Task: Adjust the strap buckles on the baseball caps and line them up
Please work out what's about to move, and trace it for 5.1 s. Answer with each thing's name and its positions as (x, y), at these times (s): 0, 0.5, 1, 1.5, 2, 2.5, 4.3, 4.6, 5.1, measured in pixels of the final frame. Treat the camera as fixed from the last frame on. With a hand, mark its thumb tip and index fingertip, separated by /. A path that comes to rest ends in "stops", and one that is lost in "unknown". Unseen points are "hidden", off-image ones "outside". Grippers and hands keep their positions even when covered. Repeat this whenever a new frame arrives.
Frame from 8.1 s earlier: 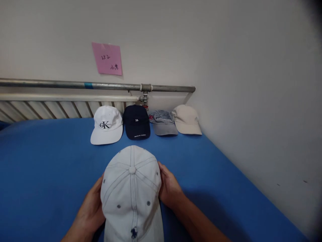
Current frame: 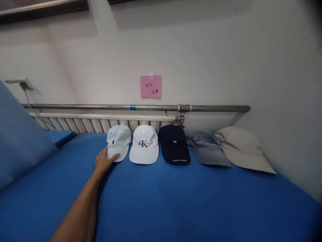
beige cap: (243, 149) (243, 149) (243, 149) (243, 149) (243, 149) (243, 149) (247, 151) (269, 148) (185, 230)
left hand: (117, 153)/(109, 147) (115, 150)/(108, 147) (103, 165)/(100, 162) (152, 185)/(147, 175) (154, 183)/(142, 167) (150, 191)/(132, 165) (157, 197)/(150, 178) (155, 194)/(148, 176) (144, 192)/(153, 193)

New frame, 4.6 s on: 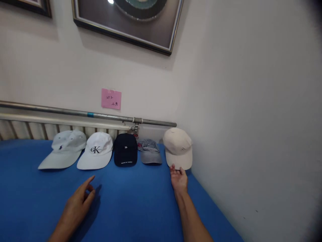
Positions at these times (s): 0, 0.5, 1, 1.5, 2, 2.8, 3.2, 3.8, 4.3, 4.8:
beige cap: (178, 148) (114, 214) outside (106, 212) (113, 222) (108, 212) (110, 211) (110, 213) (108, 214) (106, 221)
left hand: (96, 188)/(94, 176) (82, 186)/(94, 188) (92, 227)/(102, 213) (88, 199)/(90, 194) (94, 219)/(106, 207) (108, 235)/(114, 228) (109, 239)/(119, 227) (104, 236)/(110, 230) (107, 237)/(114, 225) outside
right hand: (179, 163)/(177, 164) (153, 183)/(157, 182) (148, 177)/(146, 176) (150, 181)/(149, 179) (126, 219)/(113, 223) (118, 228)/(113, 224) (119, 232)/(114, 232) (117, 233)/(111, 232) (117, 230)/(110, 233) (122, 225)/(110, 223)

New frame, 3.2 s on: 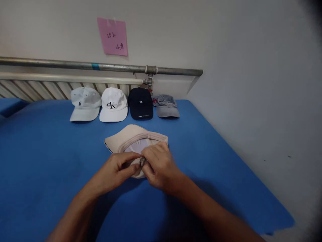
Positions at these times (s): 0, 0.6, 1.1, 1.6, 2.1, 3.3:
beige cap: (137, 148) (137, 149) (135, 152) (134, 157) (137, 161) outside
left hand: (139, 165)/(146, 159) (135, 163)/(139, 160) (138, 164)/(141, 158) (139, 173)/(137, 176) (120, 157)/(126, 151) outside
right hand: (147, 162)/(143, 162) (146, 162)/(140, 161) (145, 160)/(139, 162) (148, 158)/(138, 156) (158, 142)/(156, 144) unknown

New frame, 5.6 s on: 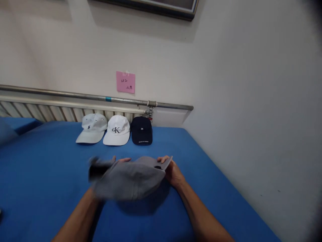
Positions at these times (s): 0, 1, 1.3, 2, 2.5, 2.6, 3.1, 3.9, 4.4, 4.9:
grey denim cap: (131, 179) (132, 182) (140, 183) (144, 180) stops
left hand: (119, 155)/(129, 163) (123, 167)/(124, 160) (134, 175)/(138, 177) (142, 191)/(147, 191) (144, 187)/(143, 191) (143, 187)/(141, 191) (138, 180)/(135, 177) (143, 185)/(138, 191) (144, 184)/(140, 188) (142, 185)/(138, 190)
right hand: (162, 160)/(165, 162) (129, 215)/(119, 198) (151, 184)/(142, 183) (153, 184)/(150, 187) (148, 191)/(144, 185) (146, 192)/(144, 186) (144, 187)/(144, 181) (141, 192)/(142, 186) (141, 192)/(142, 186) (140, 195)/(142, 188)

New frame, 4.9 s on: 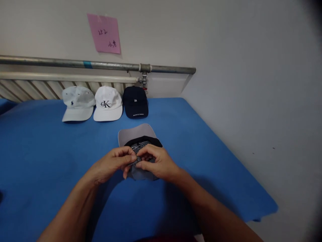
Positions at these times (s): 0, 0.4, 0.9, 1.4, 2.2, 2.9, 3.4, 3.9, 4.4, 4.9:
grey denim cap: (140, 151) (140, 150) (140, 150) (141, 151) (140, 151) (149, 155) outside (6, 173) stops
left hand: (138, 156)/(135, 161) (140, 159)/(136, 165) (139, 153)/(136, 162) (142, 166)/(139, 161) (138, 161)/(138, 155) (123, 138)/(127, 133) outside (45, 166)/(47, 163) (123, 133)/(121, 130) (123, 133)/(123, 130)
right hand: (137, 165)/(138, 159) (142, 168)/(143, 166) (140, 166)/(140, 167) (143, 161)/(144, 157) (146, 157)/(143, 159) (171, 131)/(171, 129) unknown

